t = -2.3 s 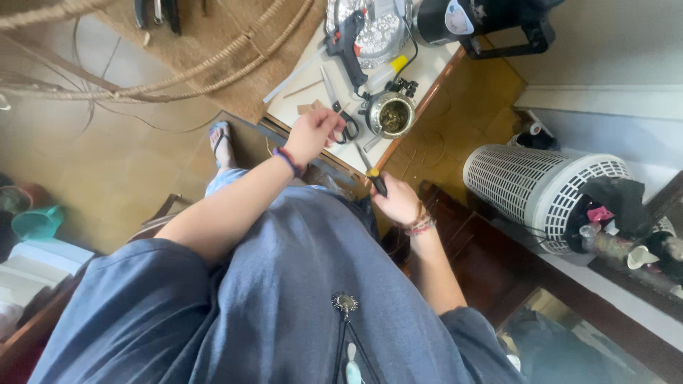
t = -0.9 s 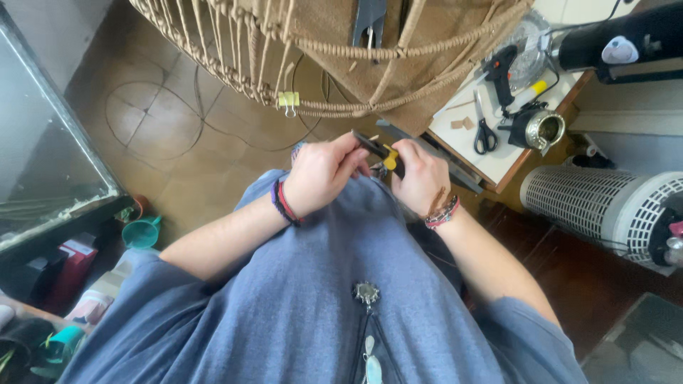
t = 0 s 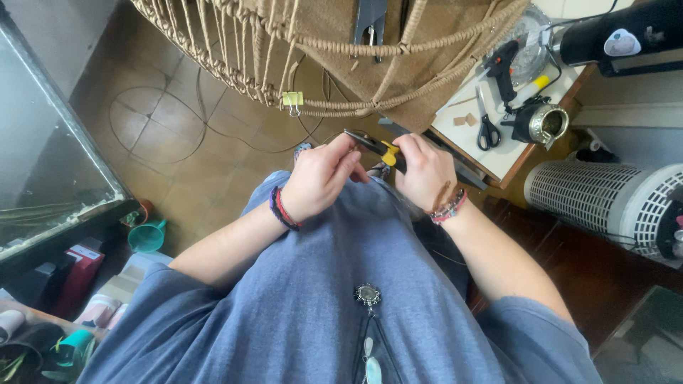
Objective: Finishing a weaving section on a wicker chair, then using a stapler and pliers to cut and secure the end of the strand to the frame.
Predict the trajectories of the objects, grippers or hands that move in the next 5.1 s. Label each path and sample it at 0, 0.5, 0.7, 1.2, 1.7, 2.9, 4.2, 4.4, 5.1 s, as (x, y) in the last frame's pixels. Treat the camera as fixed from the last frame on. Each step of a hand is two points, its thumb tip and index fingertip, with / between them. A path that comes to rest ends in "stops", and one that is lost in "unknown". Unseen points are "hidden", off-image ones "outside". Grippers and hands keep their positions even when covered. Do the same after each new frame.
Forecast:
yellow and black pliers: (388, 155) (394, 157) (396, 155) (413, 158) (459, 156) (495, 138) stops
long tan wicker strand: hidden hidden hidden hidden hidden hidden (351, 75) (353, 91) (338, 91)
short tan wicker piece: (357, 145) (366, 147) (371, 143) (407, 134) (465, 130) (480, 100) (349, 104) (360, 124) hidden
left hand: (358, 155)/(364, 161) (367, 157)/(373, 162) (370, 154)/(377, 156) (401, 143)/(403, 156) (466, 143)/(464, 151) (467, 115)/(481, 97) (354, 90)/(331, 108) (367, 103)/(364, 109) (347, 105)/(345, 102)
right hand: (401, 165)/(394, 146) (406, 169)/(398, 149) (403, 170)/(399, 147) (421, 170)/(420, 150) (459, 170)/(464, 147) (487, 161)/(507, 143) (343, 115)/(346, 121) (359, 131)/(360, 135) (495, 82)/(513, 63)

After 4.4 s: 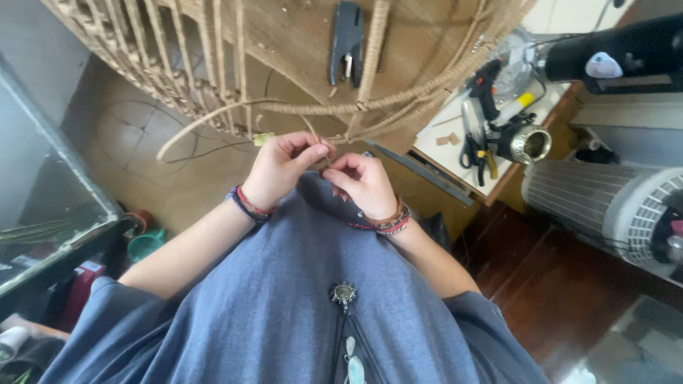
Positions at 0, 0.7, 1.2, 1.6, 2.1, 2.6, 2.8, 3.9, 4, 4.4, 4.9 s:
black hot glue gun: (485, 82) (477, 76) (496, 66) (552, 48) (432, 158) (376, 167) (373, 168) (371, 168) (371, 170) (373, 174) (369, 166)
long tan wicker strand: (316, 137) (302, 134) (308, 138) (318, 142) (312, 142) (312, 143) (313, 143) (314, 142) stops
left hand: (330, 148)/(328, 153) (311, 148)/(310, 144) (319, 149)/(317, 145) (321, 147)/(324, 142) (322, 148)/(319, 143) (322, 148)/(319, 144) (322, 149)/(319, 145) (324, 149)/(321, 144) (324, 149)/(321, 143) stops
right hand: (325, 172)/(327, 176) (476, 95)/(494, 76) (494, 74)/(508, 76) (546, 58)/(546, 61) (420, 177)/(435, 141) (389, 175)/(390, 167) (386, 174)/(385, 167) (384, 174)/(382, 173) (385, 176)/(384, 173) (386, 180)/(387, 172) (385, 173)/(388, 162)

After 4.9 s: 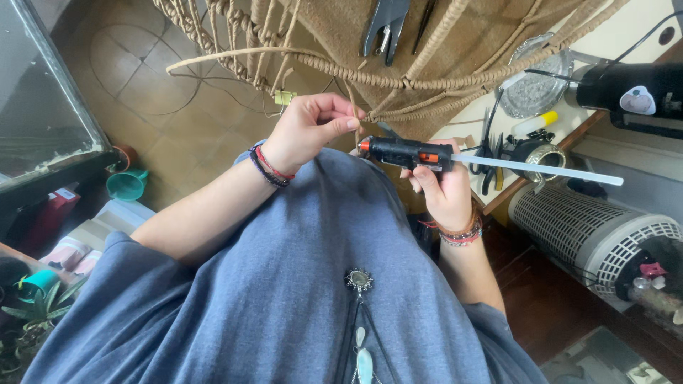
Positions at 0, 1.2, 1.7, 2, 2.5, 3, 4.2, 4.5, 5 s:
black hot glue gun: (409, 154) (527, 91) (500, 106) stops
long tan wicker strand: (354, 111) (345, 111) (327, 109) (326, 112) (288, 103) (278, 105) (301, 122) (305, 132) (305, 131)
short tan wicker piece: hidden hidden (452, 125) (336, 117) (311, 93) (296, 113) (272, 152) (268, 158) (259, 133)
left hand: (365, 121)/(362, 115) (352, 119)/(346, 114) (328, 129)/(324, 123) (328, 134)/(322, 128) (281, 126)/(279, 120) (266, 125)/(264, 123) (247, 153)/(260, 163) (248, 147)/(254, 154) (261, 140)/(258, 131)
right hand: (417, 164)/(422, 154) (524, 110)/(556, 93) (472, 116)/(471, 109) (340, 107)/(323, 106) (291, 78)/(289, 76) (300, 108)/(290, 104) (277, 135)/(265, 127) (283, 165)/(279, 159) (315, 100)/(311, 87)

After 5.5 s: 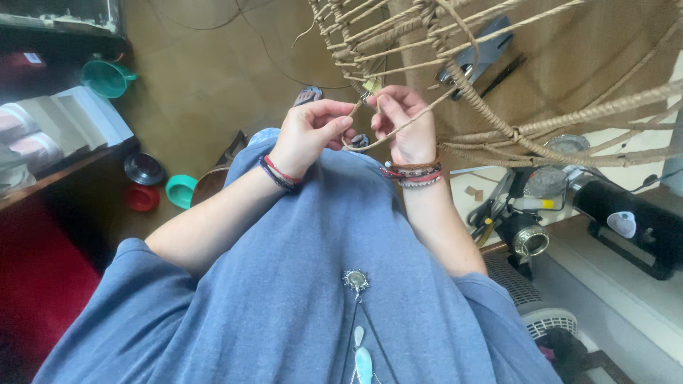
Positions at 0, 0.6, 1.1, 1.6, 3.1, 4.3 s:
long tan wicker strand: (393, 132) (392, 129) (391, 131) (391, 134) (391, 130) (348, 119)
left hand: (350, 120)/(354, 108) (350, 126)/(354, 115) (350, 130)/(353, 117) (350, 128)/(354, 116) (354, 116)/(355, 112) (352, 104)/(349, 106)
right hand: (382, 95)/(383, 92) (364, 98)/(390, 91) (364, 97)/(388, 94) (364, 98)/(386, 96) (368, 97)/(384, 103) (465, 227)/(487, 224)

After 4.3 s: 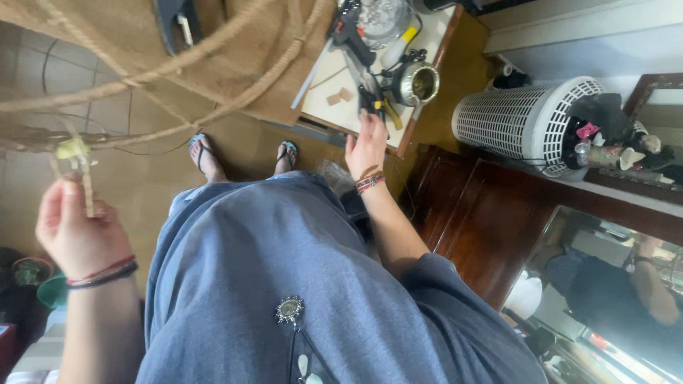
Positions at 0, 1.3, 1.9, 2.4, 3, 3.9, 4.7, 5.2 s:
yellow and black pliers: (380, 106) (185, 173) (153, 180) (159, 184) (161, 180) (160, 179) (149, 180) (150, 185)
long tan wicker strand: (89, 192) (116, 169) (105, 170) (142, 163) (178, 165) (177, 163) (141, 164) (142, 165)
left hand: (71, 180)/(70, 185) (82, 189)/(79, 182) (67, 194)/(64, 189) (67, 198)/(71, 195) (39, 197)/(18, 234) outside/(15, 219) (68, 201)/(71, 204) (78, 202)/(83, 202)
right hand: (351, 134)/(361, 114) (210, 184)/(184, 167) (186, 191)/(149, 167) (179, 190)/(157, 178) (181, 188)/(159, 177) (180, 187)/(154, 177) (169, 187)/(156, 182) (178, 192)/(157, 181)

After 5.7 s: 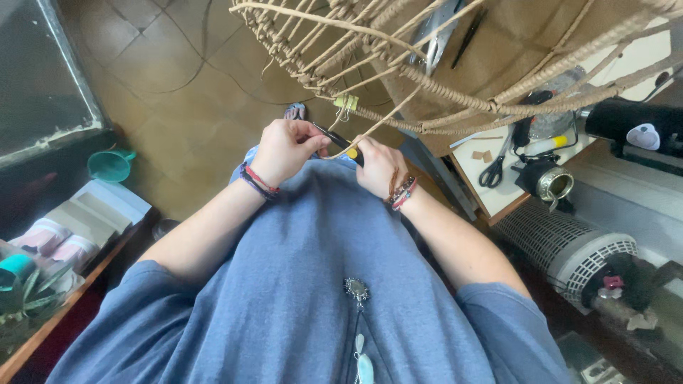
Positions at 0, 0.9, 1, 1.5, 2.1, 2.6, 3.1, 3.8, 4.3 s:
yellow and black pliers: (350, 151) (414, 178) (430, 166) (470, 68) stops
dark grey plier stapler: (437, 30) (437, 30) (437, 30) (437, 30) (435, 25) (429, 158) (418, 171) (355, 146) (351, 143)
long tan wicker strand: (368, 132) (370, 147) (366, 145) (347, 154) (360, 152) (370, 151) (384, 149) (378, 146) (376, 146)
left hand: (326, 140)/(327, 143) (351, 148)/(357, 142) (351, 149)/(352, 146) (328, 146)/(325, 175) (329, 149)/(323, 175) (338, 123)/(342, 156) (351, 135)/(350, 130) (333, 143)/(331, 142) (329, 141)/(328, 143)
right hand: (361, 166)/(354, 146) (412, 190)/(410, 182) (422, 183)/(424, 172) (435, 92)/(473, 72) (409, 51)/(451, 36) (421, 175)/(422, 159) (405, 190)/(405, 173) (343, 165)/(345, 150) (344, 165)/(349, 144)

